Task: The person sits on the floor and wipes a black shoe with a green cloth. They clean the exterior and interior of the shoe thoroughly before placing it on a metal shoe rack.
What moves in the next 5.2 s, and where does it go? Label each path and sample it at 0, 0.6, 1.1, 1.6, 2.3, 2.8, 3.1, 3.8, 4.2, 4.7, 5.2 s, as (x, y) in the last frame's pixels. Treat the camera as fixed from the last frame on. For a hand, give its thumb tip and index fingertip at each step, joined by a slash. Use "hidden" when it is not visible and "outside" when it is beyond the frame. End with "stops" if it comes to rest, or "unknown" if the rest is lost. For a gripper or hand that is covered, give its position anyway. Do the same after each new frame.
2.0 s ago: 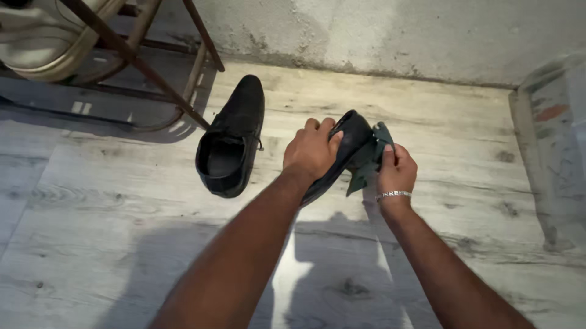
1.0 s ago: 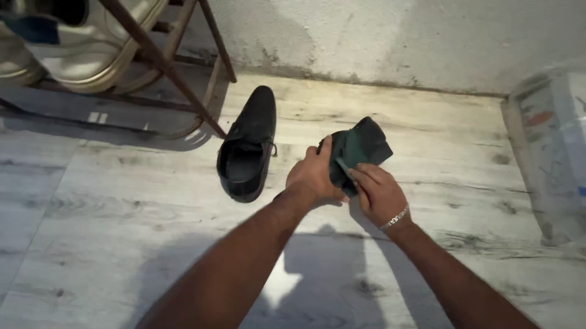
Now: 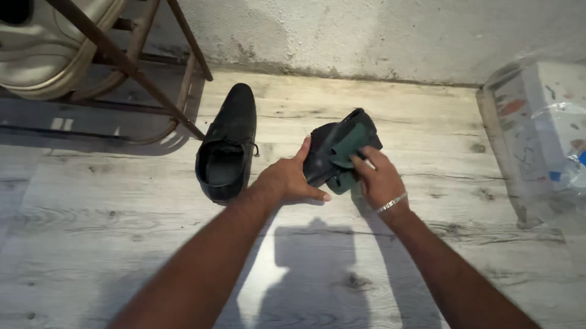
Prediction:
green cloth: (348, 154) (325, 166) (350, 165) (364, 162) (358, 162) (375, 147) (336, 169) (334, 184) (356, 162) (356, 168) (354, 168)
left hand: (327, 202)/(304, 133) (327, 206)/(309, 135) (326, 199)/(309, 129) (327, 196)/(310, 128) (325, 194)/(307, 126) (325, 193)/(309, 126) (323, 195)/(308, 128) (315, 197)/(307, 129) stops
right hand: (365, 173)/(353, 157) (347, 193)/(332, 177) (379, 165)/(367, 151) (389, 139)/(382, 142) (387, 149)/(374, 151) (375, 152)/(375, 137) (339, 168)/(339, 160) (345, 179)/(331, 166) (374, 141)/(375, 143) (364, 152)/(361, 145) (363, 160)/(350, 147)

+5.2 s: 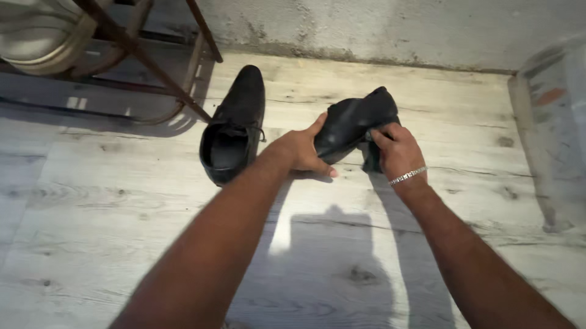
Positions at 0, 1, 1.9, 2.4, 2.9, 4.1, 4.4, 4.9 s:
green cloth: (371, 154) (363, 151) (370, 159) (350, 164) (355, 172) (362, 172) (407, 155) (386, 134)
left hand: (330, 178)/(323, 110) (335, 174)/(324, 109) (334, 181)/(331, 111) (321, 180)/(326, 114) (317, 176)/(328, 114) (314, 177)/(331, 113) (319, 175)/(324, 116) (351, 162)/(360, 98)
right hand: (381, 146)/(369, 131) (377, 153)/(362, 136) (383, 149)/(367, 137) (365, 154)/(350, 139) (365, 151)/(359, 141) (373, 153)/(360, 141) (417, 146)/(419, 136) (376, 152)/(373, 139)

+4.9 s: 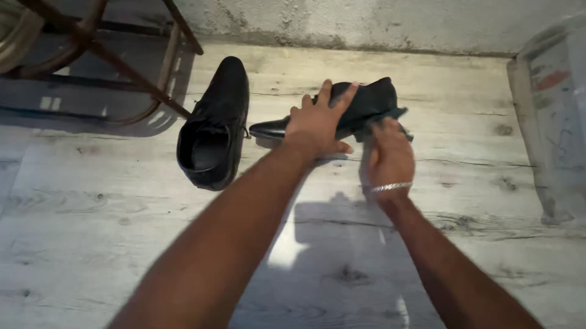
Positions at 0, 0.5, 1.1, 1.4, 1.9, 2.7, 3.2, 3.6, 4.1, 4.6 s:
black leather dress shoe: (337, 115) (340, 116) (335, 117) (336, 114) (338, 114) (338, 118) (336, 119) (349, 92) (385, 74) (368, 108)
green cloth: (383, 123) (381, 125) (385, 116) (384, 117) (385, 125) (379, 119) (399, 107) (430, 84) (431, 93) (449, 116)
left hand: (345, 155)/(354, 84) (341, 156)/(354, 80) (340, 159)/(351, 80) (338, 160)/(352, 80) (337, 160)/(352, 82) (346, 162)/(348, 79) (342, 164)/(345, 86) (349, 139)/(337, 54) (393, 114)/(389, 68) (431, 105)/(405, 131)
right hand: (372, 143)/(369, 129) (387, 151)/(383, 131) (373, 154)/(367, 128) (370, 148)/(373, 120) (359, 162)/(365, 130) (360, 157)/(367, 124) (384, 124)/(400, 95) (412, 93)/(439, 69) (417, 118)/(453, 76) (405, 127)/(452, 111)

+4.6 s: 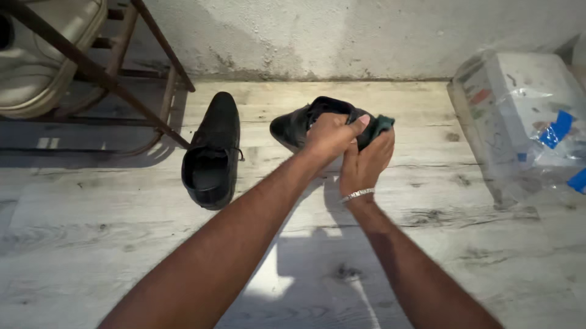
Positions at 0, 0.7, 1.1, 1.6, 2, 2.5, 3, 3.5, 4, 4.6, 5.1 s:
black leather dress shoe: (322, 126) (318, 111) (315, 113) (310, 112) (296, 130) (293, 143) (294, 145) (297, 144) (300, 144) (301, 143) (306, 150)
green cloth: (382, 126) (371, 102) (367, 106) (363, 106) (340, 125) (319, 150) (321, 162) (320, 159) (317, 167) (323, 160) (324, 175)
left hand: (367, 119)/(353, 141) (347, 100)/(353, 111) (341, 101)/(351, 109) (334, 99)/(343, 110) (330, 105)/(336, 128) (316, 159)/(317, 172) (312, 152)/(304, 169) (313, 153)/(303, 169) (314, 155)/(303, 172) (316, 151)/(307, 167) (322, 161)/(308, 170)
right hand: (351, 137)/(385, 122) (344, 119)/(376, 102) (345, 122)/(373, 105) (338, 118)/(364, 101) (340, 131)/(343, 119) (319, 162)/(320, 149) (317, 180)/(324, 160) (311, 174)/(322, 163) (308, 184)/(323, 163) (316, 167)/(326, 159) (322, 187)/(330, 173)

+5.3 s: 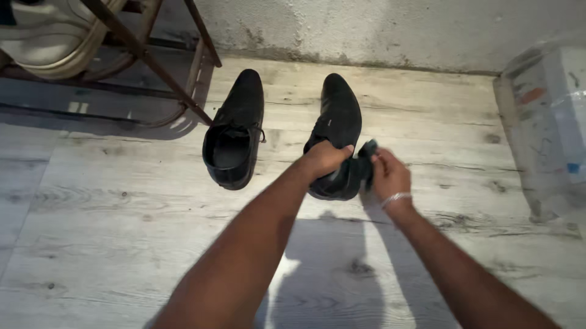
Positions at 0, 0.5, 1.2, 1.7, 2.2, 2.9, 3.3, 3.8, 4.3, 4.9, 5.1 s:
black leather dress shoe: (336, 133) (343, 132) (359, 131) (351, 131) (354, 123) (361, 128) (364, 130) stops
green cloth: (366, 160) (366, 151) (383, 153) (367, 151) (371, 154) (365, 146) (347, 158) (366, 147) (340, 168) (356, 160) (355, 161)
left hand: (353, 148)/(332, 155) (351, 155)/(331, 147) (357, 147)/(345, 146) (347, 141)/(338, 140) (346, 131)/(326, 140) (351, 136)/(326, 147) (354, 136)/(333, 144) (358, 140)/(335, 149) stops
right hand: (375, 157)/(376, 151) (375, 146)/(376, 144) (394, 151)/(390, 143) (371, 138)/(373, 145) (381, 149)/(382, 156) (357, 169)/(358, 160) (355, 178)/(345, 166) (365, 163)/(363, 152) (351, 180)/(341, 173) (368, 177)/(355, 168) (364, 176)/(352, 165)

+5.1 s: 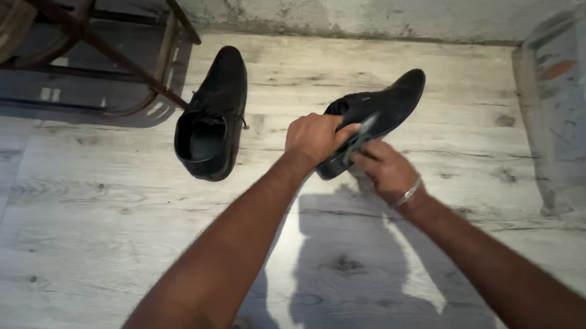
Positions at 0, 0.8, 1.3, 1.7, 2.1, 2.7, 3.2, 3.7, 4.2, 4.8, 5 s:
black leather dress shoe: (369, 117) (370, 119) (369, 117) (368, 116) (368, 116) (366, 116) (367, 113) (368, 111) (367, 112) (352, 123) (352, 123)
green cloth: (355, 152) (347, 156) (370, 142) (361, 145) (361, 144) (374, 135) (371, 136) (364, 139) (378, 134) (397, 124) (394, 120)
left hand: (359, 128)/(336, 137) (355, 130)/(333, 137) (357, 132)/(330, 136) (356, 128)/(330, 135) (356, 130)/(330, 134) (356, 131)/(334, 131) (354, 129)/(326, 135) (354, 129)/(328, 134) (355, 129)/(329, 136) (340, 141)/(319, 143) (350, 145)/(316, 100)
right hand: (366, 169)/(352, 157) (359, 169)/(347, 158) (382, 161)/(367, 147) (376, 159)/(365, 145) (375, 160)/(362, 146) (379, 151)/(369, 138) (371, 154)/(364, 141) (370, 160)/(364, 147) (395, 146)/(382, 132) (405, 132)/(396, 120) (400, 135)/(389, 120)

